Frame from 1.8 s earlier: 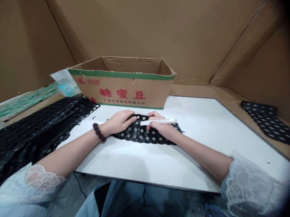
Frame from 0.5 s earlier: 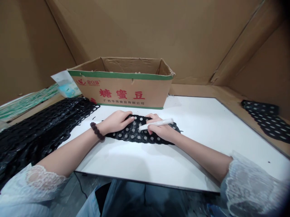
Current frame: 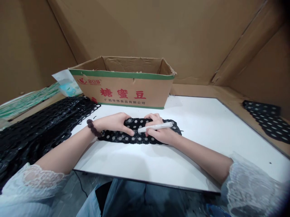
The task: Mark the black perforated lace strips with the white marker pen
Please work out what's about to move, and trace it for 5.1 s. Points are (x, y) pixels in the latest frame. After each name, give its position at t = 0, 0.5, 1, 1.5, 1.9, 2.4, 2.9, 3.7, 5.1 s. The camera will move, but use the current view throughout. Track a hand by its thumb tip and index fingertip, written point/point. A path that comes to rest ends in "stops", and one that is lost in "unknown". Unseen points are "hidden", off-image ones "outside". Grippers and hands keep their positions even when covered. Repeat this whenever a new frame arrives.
white marker pen: (155, 127) (155, 128) (162, 123) (159, 115) (162, 115) (164, 115) (159, 115) (164, 116) (163, 115)
black perforated lace strip: (138, 133) (138, 133) (145, 123) (148, 119) (148, 116) stops
left hand: (134, 132)/(130, 128) (131, 135)/(133, 132) (143, 122)/(142, 122) (146, 119)/(148, 118) (146, 119)/(144, 120) (145, 118)/(142, 120) (146, 118)/(147, 119) (145, 122)/(145, 121) (144, 120)/(145, 120)
right hand: (148, 130)/(148, 136) (147, 130)/(147, 137) (155, 122)/(155, 128) (152, 116)/(151, 119) (156, 116)/(153, 121) (157, 116)/(153, 122) (153, 116)/(151, 121) (157, 117)/(153, 123) (156, 116)/(152, 122)

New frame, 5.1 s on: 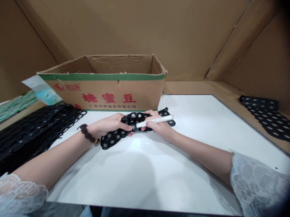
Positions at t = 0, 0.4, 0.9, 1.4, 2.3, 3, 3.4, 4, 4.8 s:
white marker pen: (155, 121) (155, 120) (155, 120) (150, 125) (158, 117) (157, 120) (157, 118) (153, 121) (155, 117)
black perforated lace strip: (136, 123) (136, 122) (136, 122) (135, 122) (133, 126) (135, 131) stops
left hand: (133, 129)/(134, 129) (133, 129)/(134, 128) (133, 128)/(133, 128) (133, 128)/(133, 129) (128, 118)/(126, 115) (130, 121)/(131, 123) (134, 120)/(130, 124) (134, 122)/(131, 127) (132, 119)/(133, 123)
right hand: (147, 122)/(143, 130) (148, 122)/(144, 131) (149, 121)/(143, 130) (142, 125)/(139, 128) (149, 117)/(146, 126) (147, 119)/(143, 126) (149, 118)/(146, 127) (144, 121)/(144, 128) (147, 117)/(144, 127)

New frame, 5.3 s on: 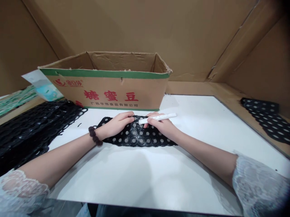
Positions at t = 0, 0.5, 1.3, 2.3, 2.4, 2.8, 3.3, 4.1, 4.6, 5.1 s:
white marker pen: (157, 118) (157, 116) (156, 124) (157, 124) (157, 126) (152, 127) (157, 124) stops
black perforated lace strip: (138, 132) (138, 132) (138, 132) (133, 134) stops
left hand: (135, 118)/(135, 121) (136, 117)/(135, 122) (137, 119)/(135, 124) (134, 126)/(132, 125) (133, 127)/(131, 126) (134, 126)/(133, 127) (133, 127)/(132, 129) stops
right hand: (148, 120)/(145, 128) (150, 117)/(145, 126) (145, 122)/(144, 128) (146, 125)/(147, 135) (146, 126)/(146, 135) (142, 126)/(142, 132) (146, 125)/(146, 135) (146, 126)/(146, 136) (144, 127)/(143, 135) (145, 128)/(143, 136)

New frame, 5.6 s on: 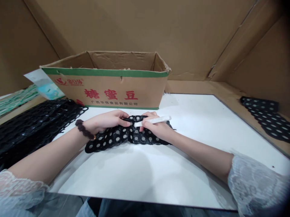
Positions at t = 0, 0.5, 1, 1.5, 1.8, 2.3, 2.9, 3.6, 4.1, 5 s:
white marker pen: (153, 121) (151, 125) (155, 123) (157, 125) (157, 127) (157, 126) (150, 132) (154, 125) stops
black perforated lace strip: (130, 131) (132, 131) (134, 131) (135, 130) (136, 131) (136, 131) (135, 126) (134, 128) (134, 127) (133, 126)
left hand: (132, 125)/(131, 127) (133, 124)/(131, 126) (133, 128)/(131, 120) (135, 133)/(132, 128) (134, 133)/(129, 131) (134, 133)/(129, 131) (135, 132)/(131, 131) (133, 131)/(131, 130) (134, 130)/(131, 130) (132, 128)/(128, 128)

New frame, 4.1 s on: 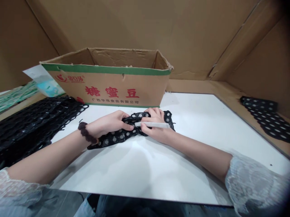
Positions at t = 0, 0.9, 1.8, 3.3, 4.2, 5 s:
white marker pen: (152, 125) (154, 123) (159, 118) (158, 131) (154, 123) (154, 121)
left hand: (135, 128)/(132, 129) (133, 126)/(129, 127) (135, 127)/(132, 127) (132, 120)/(135, 115) (130, 128)/(128, 125) (130, 129)/(127, 126)
right hand: (143, 124)/(143, 129) (144, 125)/(144, 127) (148, 119)/(150, 125) (147, 126)/(146, 125) (143, 125)/(143, 129) (144, 124)/(144, 129)

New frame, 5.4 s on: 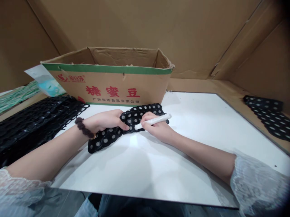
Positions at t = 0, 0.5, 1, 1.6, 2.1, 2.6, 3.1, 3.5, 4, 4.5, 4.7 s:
white marker pen: (153, 121) (154, 120) (151, 124) (157, 120) (158, 116) (157, 119) (155, 121) (157, 116) stops
black perforated lace strip: (131, 122) (132, 121) (130, 121) (132, 121) (134, 127) (134, 128) stops
left hand: (130, 128)/(128, 127) (130, 129)/(129, 127) (130, 130)/(128, 128) (130, 113)/(132, 108) (131, 115)/(135, 117) (132, 113)/(131, 118) (137, 118)/(133, 123) (136, 115)/(134, 121) (134, 115)/(136, 118) (134, 114)/(134, 119) (135, 114)/(133, 120)
right hand: (143, 123)/(143, 128) (144, 122)/(144, 127) (141, 124)/(140, 129) (148, 118)/(147, 123) (147, 115)/(147, 120) (146, 115)/(147, 120) (144, 118)/(147, 124) (146, 115)/(147, 124) (150, 115)/(148, 125) stops

